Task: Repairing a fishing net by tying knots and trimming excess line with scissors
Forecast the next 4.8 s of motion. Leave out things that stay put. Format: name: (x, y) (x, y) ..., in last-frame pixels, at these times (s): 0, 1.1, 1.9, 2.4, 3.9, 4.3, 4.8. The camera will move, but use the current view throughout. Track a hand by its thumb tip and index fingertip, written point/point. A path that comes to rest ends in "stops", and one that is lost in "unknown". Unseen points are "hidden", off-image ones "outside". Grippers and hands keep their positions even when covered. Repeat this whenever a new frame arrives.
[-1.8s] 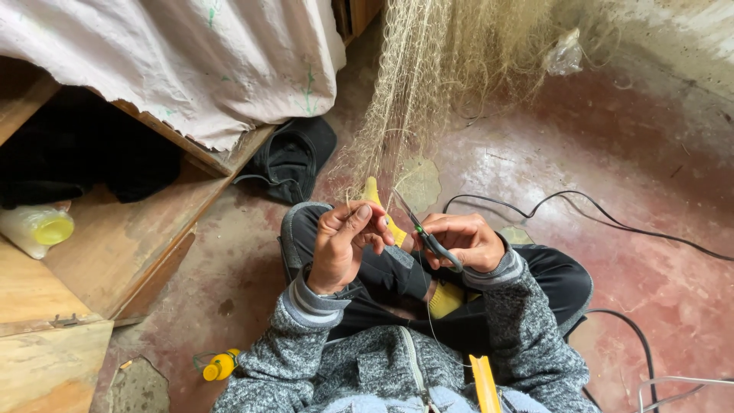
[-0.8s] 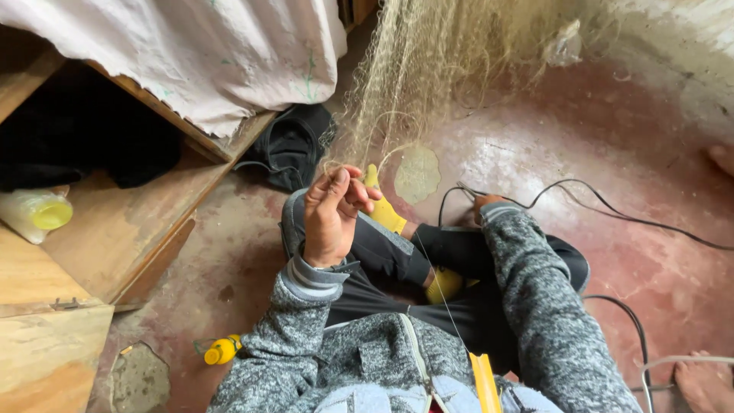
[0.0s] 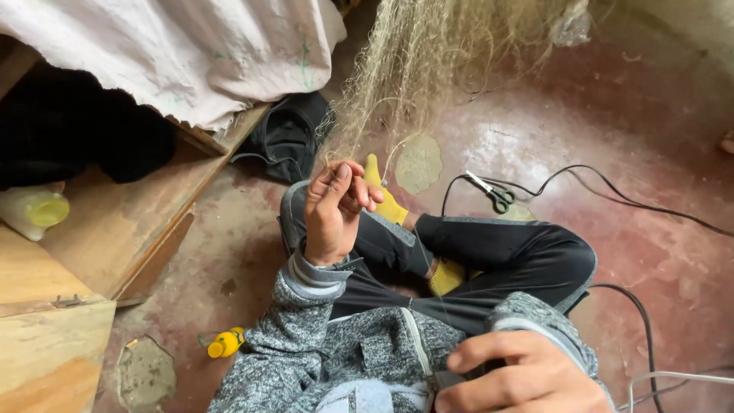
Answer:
yellow netting needle: hidden (387, 283) (379, 187) (384, 194) (458, 203) (536, 175) (534, 159)
pale mesh fishing net: (404, 63) (400, 72) (390, 78) stops
left hand: (342, 170)/(360, 174) (347, 176)/(362, 179) (343, 181)/(358, 181) (348, 184)/(360, 182) (353, 183)/(355, 164) (348, 168)/(353, 169) (344, 169)/(346, 171)
right hand: outside (383, 275)/(373, 278) (393, 187)/(379, 182) (378, 195)/(375, 181) (485, 203)/(481, 192) (543, 164)/(527, 163) (422, 165)/(407, 167)

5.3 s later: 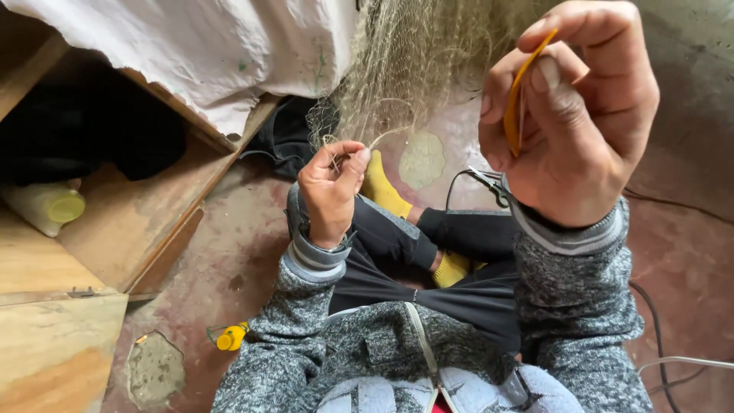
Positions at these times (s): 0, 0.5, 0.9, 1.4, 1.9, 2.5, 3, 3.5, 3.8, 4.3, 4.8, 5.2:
yellow netting needle: (516, 89) (496, 88) (397, 141) (381, 149) (380, 155) (498, 213) (422, 203) (455, 125) (450, 101) (429, 131) (427, 131) (442, 86)
left hand: (365, 153)/(363, 150) (365, 150)/(364, 149) (351, 151)/(354, 152) (355, 151)/(357, 151) (358, 156)/(362, 155) (349, 153)/(356, 155) (349, 160)/(356, 158) (352, 158)/(357, 155) (350, 159)/(354, 155) (365, 165)/(361, 158) (366, 161)/(360, 156) (342, 157)/(346, 160)
right hand: (547, 59)/(537, 46) (514, 56)/(507, 44) (413, 139)/(406, 143) (379, 146)/(371, 138) (373, 153)/(371, 139) (489, 214)/(487, 212) (406, 205)/(383, 193) (424, 133)/(411, 126) (419, 107)/(409, 102) (394, 139)/(387, 131) (392, 135)/(383, 135) (431, 99)/(420, 103)

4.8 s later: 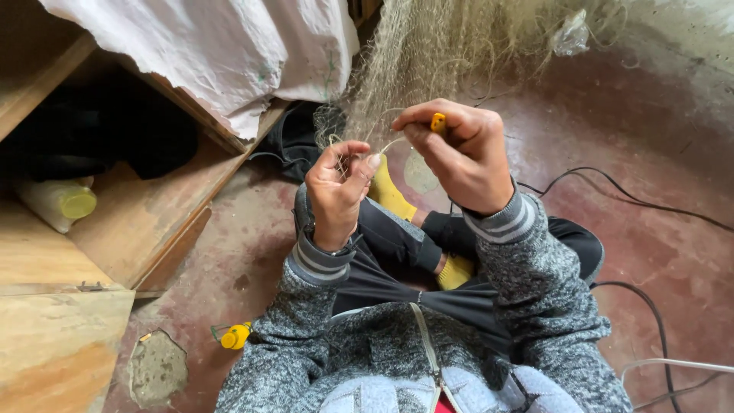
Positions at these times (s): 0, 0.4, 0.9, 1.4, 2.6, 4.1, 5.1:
yellow netting needle: (438, 124) (453, 82) (407, 116) (375, 141) (444, 139) (441, 151) (422, 265)
pale mesh fishing net: (414, 60) (405, 62) (402, 62) (398, 60) (398, 69) (390, 70) (404, 66)
left hand: (376, 157)/(370, 152) (353, 152)/(356, 155) (350, 149)/(355, 150) (355, 146)/(360, 148) (359, 150)/(362, 153) (337, 156)/(345, 155) (366, 145)/(370, 149)
right hand: (405, 127)/(396, 126) (442, 94)/(431, 98) (397, 137)/(380, 139) (385, 139)/(375, 138) (442, 147)/(433, 143) (443, 156)/(430, 149) (425, 248)/(395, 254)

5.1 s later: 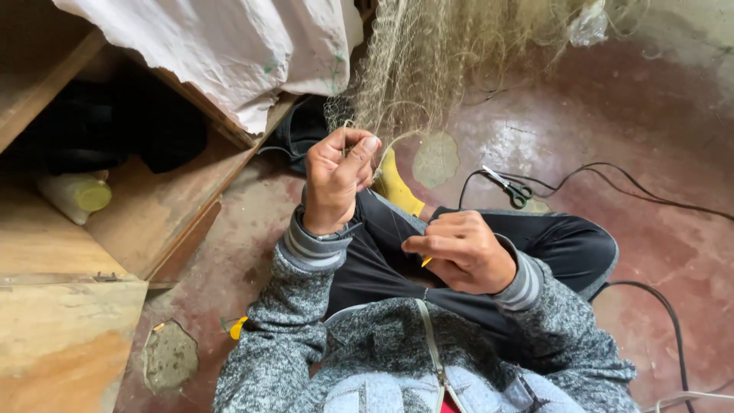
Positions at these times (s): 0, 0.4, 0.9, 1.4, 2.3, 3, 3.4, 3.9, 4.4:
yellow netting needle: (427, 260) (430, 158) (413, 158) (432, 142) (386, 132) (343, 204) (320, 250) (415, 153) (403, 155)
left hand: (372, 139)/(376, 142) (353, 138)/(364, 139) (332, 140)/(346, 149) (340, 152)/(354, 156) (345, 156)/(353, 162) (351, 154)/(358, 160) (372, 162)/(364, 156) (378, 166)/(367, 165) (379, 168)/(369, 167)
right hand: (430, 243)/(400, 249) (410, 165)/(396, 140) (392, 160)/(390, 163) (438, 139)/(426, 132) (384, 130)/(378, 124) (328, 252)/(327, 252) (303, 306)/(302, 296) (426, 157)/(424, 132) (413, 156)/(411, 132)

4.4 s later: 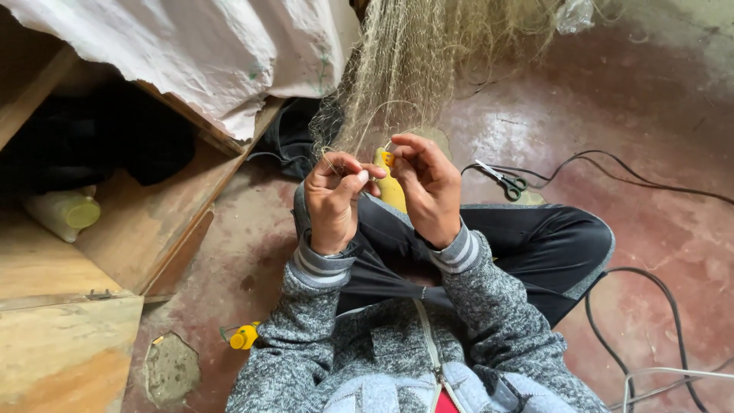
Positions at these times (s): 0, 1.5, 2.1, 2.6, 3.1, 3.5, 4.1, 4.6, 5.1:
yellow netting needle: (389, 158) (405, 222) (407, 232) (464, 211) (476, 174) (464, 148) (439, 171) (412, 174) (410, 187)
pale mesh fishing net: (404, 60) (404, 57) (406, 54) (405, 57) (405, 55) (400, 54) (400, 50) stops
left hand: (366, 172)/(355, 172) (357, 178)/(348, 177) (351, 174)/(347, 172) (357, 174)/(347, 176) (359, 179)/(346, 185) (350, 179)/(339, 181) (343, 143)/(323, 169) (326, 134)/(313, 153) (341, 130)/(320, 141)
right hand: (399, 158)/(396, 134) (392, 219)/(376, 205) (399, 226)/(381, 225) (435, 213)/(420, 217) (453, 179)/(444, 170) (439, 157)/(430, 148) (425, 172)/(406, 165) (386, 181)/(381, 150) (385, 191)/(378, 164)

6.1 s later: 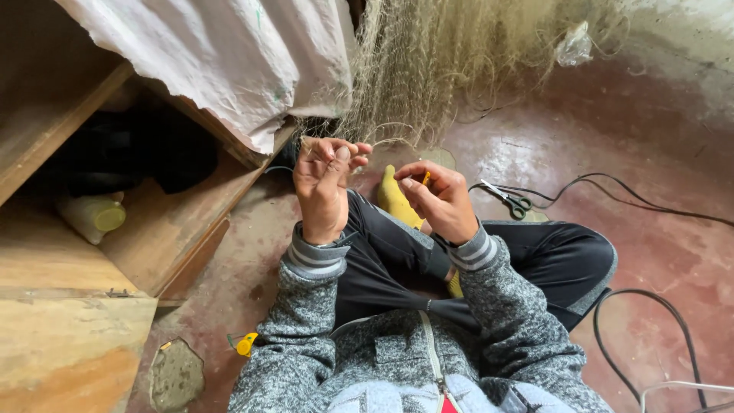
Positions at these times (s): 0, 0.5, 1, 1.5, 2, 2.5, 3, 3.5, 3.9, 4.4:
yellow netting needle: (425, 178) (432, 193) (433, 192) (430, 176) (422, 184) (426, 205) (410, 180) (329, 139) (303, 165) (389, 32)
pale mesh fishing net: (411, 67) (410, 67) (405, 69) (404, 69) (402, 67) (401, 66) (403, 66) (408, 56) (405, 66) (376, 86)
left hand: (341, 148)/(328, 160) (342, 154)/(328, 161) (356, 148)/(356, 139) (335, 135)/(340, 133) (339, 137)/(344, 136) (352, 154)/(353, 146) (356, 170)/(354, 155) (339, 147)/(348, 147) (340, 153)/(345, 153) (329, 153)/(331, 158)
right hand: (405, 180)/(397, 176) (407, 193)/(402, 187) (406, 191)/(401, 187) (408, 168)/(402, 165) (399, 180)/(393, 178) (427, 197)/(405, 188) (420, 170)/(393, 178) (337, 146)/(309, 152) (306, 160)/(279, 171) (410, 68)/(377, 52)

